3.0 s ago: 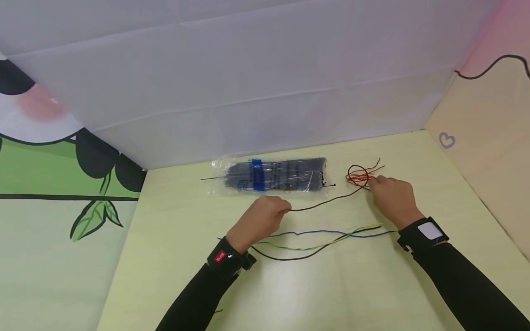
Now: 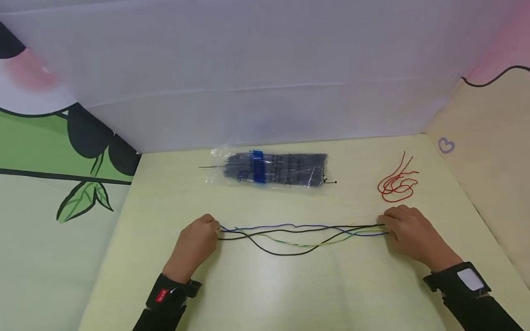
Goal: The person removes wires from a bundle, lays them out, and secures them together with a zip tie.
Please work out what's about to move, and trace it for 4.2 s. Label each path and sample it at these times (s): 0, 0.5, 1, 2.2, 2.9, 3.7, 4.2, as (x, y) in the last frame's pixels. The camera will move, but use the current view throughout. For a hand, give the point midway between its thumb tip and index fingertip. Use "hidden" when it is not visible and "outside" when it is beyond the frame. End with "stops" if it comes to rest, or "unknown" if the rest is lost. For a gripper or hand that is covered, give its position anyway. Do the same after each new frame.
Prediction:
black wire: (300, 231) (308, 227) (307, 227) (304, 223) (305, 204) (317, 206) (317, 206)
red wire: (396, 185) (396, 185) (396, 185) (396, 185) (396, 185) (403, 181) (359, 195)
left hand: (208, 230) (213, 228) (217, 229) (228, 238) (229, 224) (233, 229) unknown
right hand: (376, 222) (396, 193) (359, 253) (361, 216) (361, 221) (392, 181) (343, 197)

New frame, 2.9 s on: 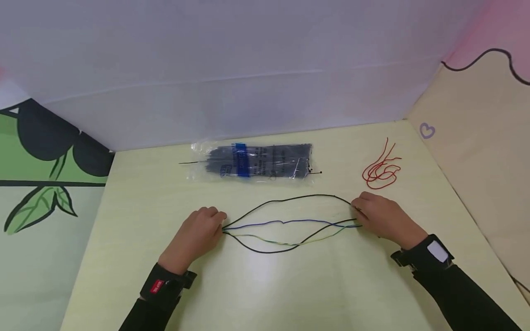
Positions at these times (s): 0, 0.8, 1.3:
black wire: (291, 198) (304, 199) (304, 199)
red wire: (380, 172) (383, 170) (333, 187)
right hand: (348, 211) (377, 170) (329, 188)

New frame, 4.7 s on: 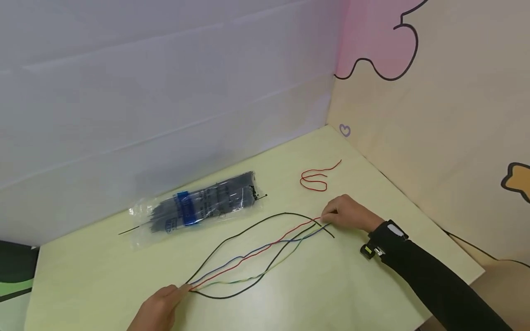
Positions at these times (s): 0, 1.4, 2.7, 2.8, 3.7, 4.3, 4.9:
red wire: (315, 178) (288, 188) (297, 208) (273, 226) (249, 228) (250, 246) (252, 251)
left hand: (179, 294) (208, 254) unknown
right hand: (313, 221) (290, 197) (302, 214) (286, 224) unknown

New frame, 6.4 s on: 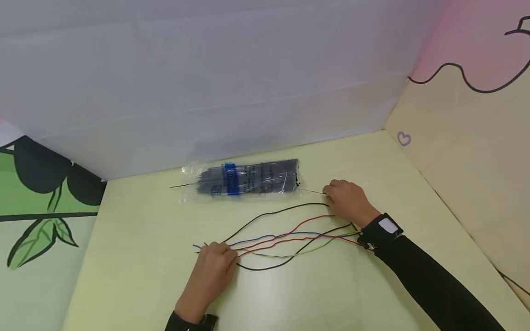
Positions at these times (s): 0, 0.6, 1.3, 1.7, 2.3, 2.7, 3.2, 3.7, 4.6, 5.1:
black wire: (273, 212) (273, 212) (273, 212) (273, 212) (287, 225) (287, 224) (282, 219) (282, 219) (282, 219) hidden
red wire: (280, 242) (280, 242) (280, 242) (280, 242) (289, 237) (292, 232) (292, 233) (292, 233) (292, 233) hidden
red wire: (283, 235) (283, 235) (283, 235) (283, 235) (291, 230) (291, 228) (291, 227) (291, 227) hidden hidden
black zip tie: (311, 191) (306, 193) (326, 202) (334, 211) (316, 256) (313, 254) (277, 250) (261, 244) (233, 242) (247, 219)
bundle of colored wires: (280, 244) (280, 244) (280, 244) (287, 240) (284, 235) (283, 233) (267, 241) stops
left hand: (229, 259) (226, 256) (234, 256) (253, 246) (246, 248) (246, 248) (227, 235) (219, 224) (229, 221) (237, 224)
right hand: (314, 196) (314, 199) (348, 216) (356, 226) (341, 260) (332, 264) (298, 264) (278, 257) (272, 246) (257, 228)

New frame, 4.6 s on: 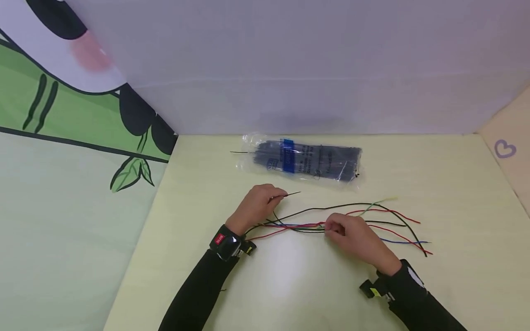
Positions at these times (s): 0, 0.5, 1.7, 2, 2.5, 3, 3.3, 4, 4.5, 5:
black zip tie: (280, 219) (298, 201) (307, 205) (305, 209) (303, 205) (299, 207) (301, 209) (302, 214) (293, 217) (295, 216)
left hand: (279, 198) (286, 203) (286, 206) (287, 208) (286, 205) (285, 207) (285, 208) (290, 212) (283, 215) (283, 218)
right hand: (318, 233) (306, 212) (308, 203) (306, 205) (294, 211) (293, 211) (301, 207) (306, 208) (300, 212) (307, 211)

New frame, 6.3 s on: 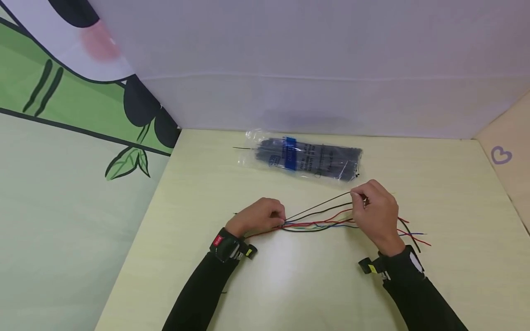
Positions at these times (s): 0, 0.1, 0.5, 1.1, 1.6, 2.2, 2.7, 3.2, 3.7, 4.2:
black zip tie: (316, 206) (318, 205) (320, 203) (319, 197) (320, 199) (322, 199) (312, 191) (314, 206) (312, 205) (307, 200)
left hand: (274, 223) (274, 222) (273, 222) (275, 219) (274, 223) (274, 223) (277, 230) (277, 221) (272, 216) (267, 211)
right hand: (346, 193) (347, 192) (352, 189) (344, 187) (347, 181) (350, 177) (322, 225) (331, 225) (350, 225) (347, 233)

